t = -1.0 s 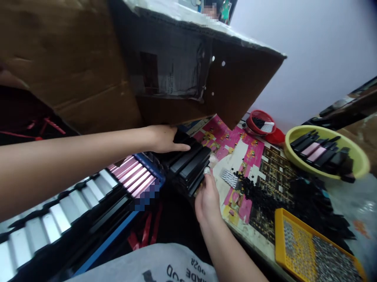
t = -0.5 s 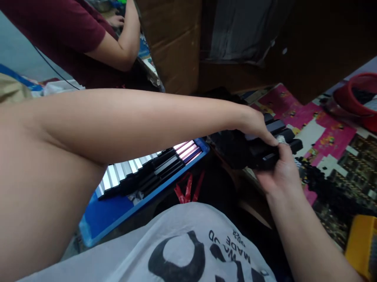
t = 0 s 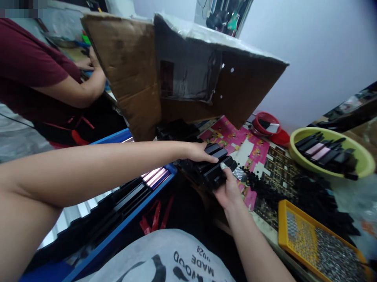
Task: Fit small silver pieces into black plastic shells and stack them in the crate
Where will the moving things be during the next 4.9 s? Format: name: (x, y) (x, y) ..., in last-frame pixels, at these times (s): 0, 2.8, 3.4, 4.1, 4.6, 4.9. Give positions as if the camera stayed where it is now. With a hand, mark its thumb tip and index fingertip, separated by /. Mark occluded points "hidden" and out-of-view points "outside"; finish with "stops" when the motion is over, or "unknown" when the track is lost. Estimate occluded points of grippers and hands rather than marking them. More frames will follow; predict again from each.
stack of black plastic shells: (213, 166) (80, 244) (85, 232) stops
right hand: (220, 165)/(215, 161) (114, 232)/(116, 221) (147, 192)/(145, 187) (134, 198)/(132, 194) (109, 234)/(116, 232) (99, 243)/(109, 232)

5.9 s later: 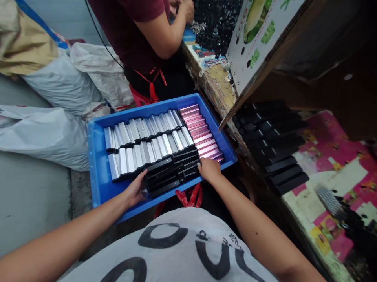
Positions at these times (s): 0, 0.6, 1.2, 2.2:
stack of black plastic shells: (163, 176) (160, 175) (165, 174) (173, 172)
left hand: (149, 170)/(155, 175) (153, 175)/(151, 173) (171, 175)/(169, 168) (201, 152)/(199, 143)
right hand: (199, 164)/(200, 163) (200, 166)/(200, 166) (207, 171)/(204, 168) (266, 190)/(258, 177)

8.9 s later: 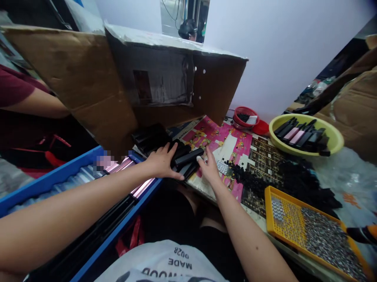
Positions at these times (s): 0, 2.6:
bunch of black plastic shells: (187, 161) (185, 175)
left hand: (185, 176)/(177, 143) (187, 171)/(189, 172)
right hand: (198, 160)/(205, 147) (191, 175)/(190, 157)

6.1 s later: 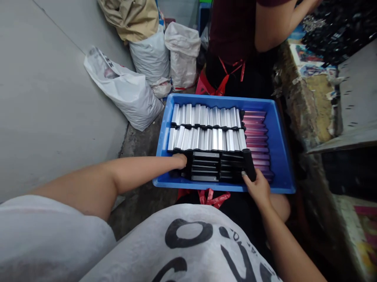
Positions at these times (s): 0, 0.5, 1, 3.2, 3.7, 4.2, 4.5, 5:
black plastic shell: (249, 164) (245, 167) (244, 167) (270, 169) (272, 169) (272, 169) (272, 169) (240, 150)
black plastic shell: hidden hidden hidden (254, 172) (254, 173) (255, 174) (254, 174) (227, 158)
right hand: (243, 173)/(248, 171) (242, 175)/(246, 172) (242, 175)/(246, 172) (255, 175)/(251, 170) (255, 175)/(251, 170) (256, 176)/(252, 170) (255, 176)/(251, 170) (228, 164)/(224, 155)

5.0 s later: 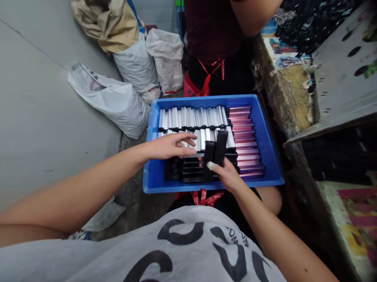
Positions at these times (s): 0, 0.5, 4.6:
black plastic shell: (220, 149) (233, 152) (232, 165)
black plastic shell: (209, 159) (169, 160) hidden
left hand: (192, 154)/(194, 144) (169, 162)/(170, 156) (184, 162)/(182, 164)
right hand: (209, 164)/(207, 155) (229, 156)/(223, 156) (236, 167)/(226, 167)

